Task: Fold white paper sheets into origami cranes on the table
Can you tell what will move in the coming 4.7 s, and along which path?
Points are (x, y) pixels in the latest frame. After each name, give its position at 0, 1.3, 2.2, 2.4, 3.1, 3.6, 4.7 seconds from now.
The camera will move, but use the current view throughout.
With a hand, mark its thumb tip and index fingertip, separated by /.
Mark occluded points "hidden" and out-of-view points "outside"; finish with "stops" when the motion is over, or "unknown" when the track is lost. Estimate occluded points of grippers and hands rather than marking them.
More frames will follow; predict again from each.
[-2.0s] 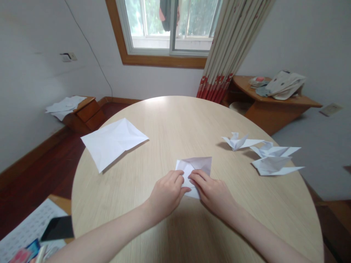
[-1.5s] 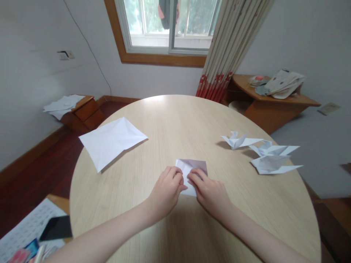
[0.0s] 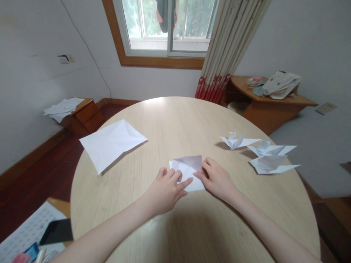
partly folded white origami paper: (187, 172) (195, 185) (186, 180) (187, 179) (186, 180) (187, 180) (185, 183)
left hand: (186, 192)/(193, 179) (176, 193)/(191, 187) (185, 190)/(182, 192) (185, 187)/(182, 190) (185, 184)/(184, 183) (186, 184)/(183, 184) (182, 183)/(176, 177)
right hand: (196, 171)/(202, 175) (200, 164)/(201, 171) (196, 189)/(194, 195) (199, 193)/(196, 197) (196, 187)/(198, 192) (196, 189)/(199, 191) (201, 190)/(205, 188)

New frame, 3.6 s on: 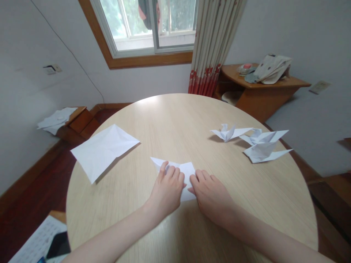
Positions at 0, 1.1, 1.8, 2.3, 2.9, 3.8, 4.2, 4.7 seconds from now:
partly folded white origami paper: (182, 178) (180, 181) (178, 175) (179, 172) (177, 173) (177, 172) (177, 173) (180, 174)
left hand: (181, 182)/(179, 182) (178, 181)/(171, 177) (172, 175)/(167, 178) (178, 177)/(173, 176) (166, 181)/(157, 181) (153, 179)/(144, 175) (159, 180)/(158, 178) (178, 185)/(175, 185)
right hand: (192, 186)/(195, 188) (197, 186)/(201, 184) (198, 171)/(203, 172) (187, 181)/(176, 168) (183, 188)/(173, 169) (182, 196)/(171, 175) (181, 197)/(172, 170) (186, 183)/(176, 173)

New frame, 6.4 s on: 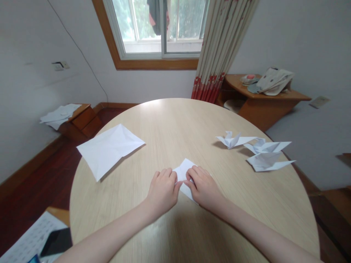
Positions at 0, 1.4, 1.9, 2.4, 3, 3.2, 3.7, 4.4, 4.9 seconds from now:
left hand: (179, 181)/(175, 184) (167, 183)/(162, 181) (173, 184)/(182, 187) (177, 187)/(189, 181) (175, 182)/(182, 180) (177, 181)/(180, 179) (171, 176)/(177, 178) (182, 185)/(180, 184) (180, 178)/(178, 182)
right hand: (186, 179)/(188, 182) (200, 181)/(201, 180) (200, 180)/(198, 179) (195, 181)/(190, 169) (192, 193)/(190, 194) (190, 195)/(182, 192) (193, 183)/(180, 173) (188, 182)/(183, 180) (189, 177)/(191, 180)

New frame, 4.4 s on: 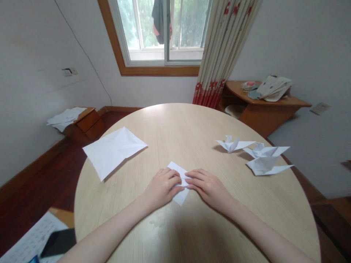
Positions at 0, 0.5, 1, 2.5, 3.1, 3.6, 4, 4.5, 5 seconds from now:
left hand: (183, 187)/(181, 186) (181, 180)/(179, 184) (182, 181)/(179, 184) (176, 183)/(184, 170) (177, 184)/(188, 180) (179, 184)/(182, 181) (177, 183)/(182, 180) (175, 179)/(181, 178) (186, 200)/(186, 182)
right hand: (189, 184)/(184, 182) (189, 179)/(192, 183) (188, 179)/(191, 182) (200, 179)/(203, 179) (196, 179)/(195, 181) (194, 179)/(183, 178) (196, 182)/(182, 176) (195, 183)/(184, 177) (199, 179)/(190, 182)

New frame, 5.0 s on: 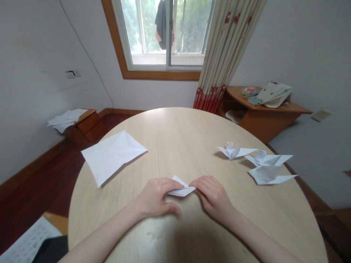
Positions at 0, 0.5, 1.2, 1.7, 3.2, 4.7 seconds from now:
partly folded white origami paper: (182, 188) (183, 191) (178, 191) (179, 190) (188, 196) (188, 197)
left hand: (186, 210)/(186, 191) (176, 189)/(184, 191) (173, 182)/(171, 190) (170, 181)/(172, 172) (186, 225)/(185, 188) (184, 220)/(186, 193)
right hand: (200, 188)/(190, 190) (201, 191)/(191, 189) (192, 195)/(179, 188) (189, 196)/(180, 188) (201, 197)/(186, 186) (198, 218)/(186, 187)

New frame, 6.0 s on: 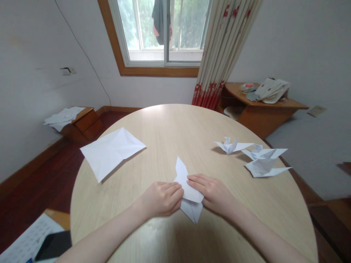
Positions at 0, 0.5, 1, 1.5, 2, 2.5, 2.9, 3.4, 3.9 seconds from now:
partly folded white origami paper: (187, 191) (185, 191) (184, 189) (183, 188) (182, 185) (181, 185) (182, 186) (183, 187) (185, 182)
left hand: (181, 197)/(183, 195) (177, 182)/(181, 183) (175, 180)/(178, 173) (180, 178)/(176, 170) (169, 177)/(174, 169) (169, 176)/(175, 169) (169, 183)/(174, 172) (170, 191)/(175, 171) (190, 199)/(189, 190)
right hand: (197, 188)/(185, 184) (194, 182)/(185, 183) (191, 179)/(190, 182) (188, 180)/(186, 174) (193, 180)/(187, 176) stops

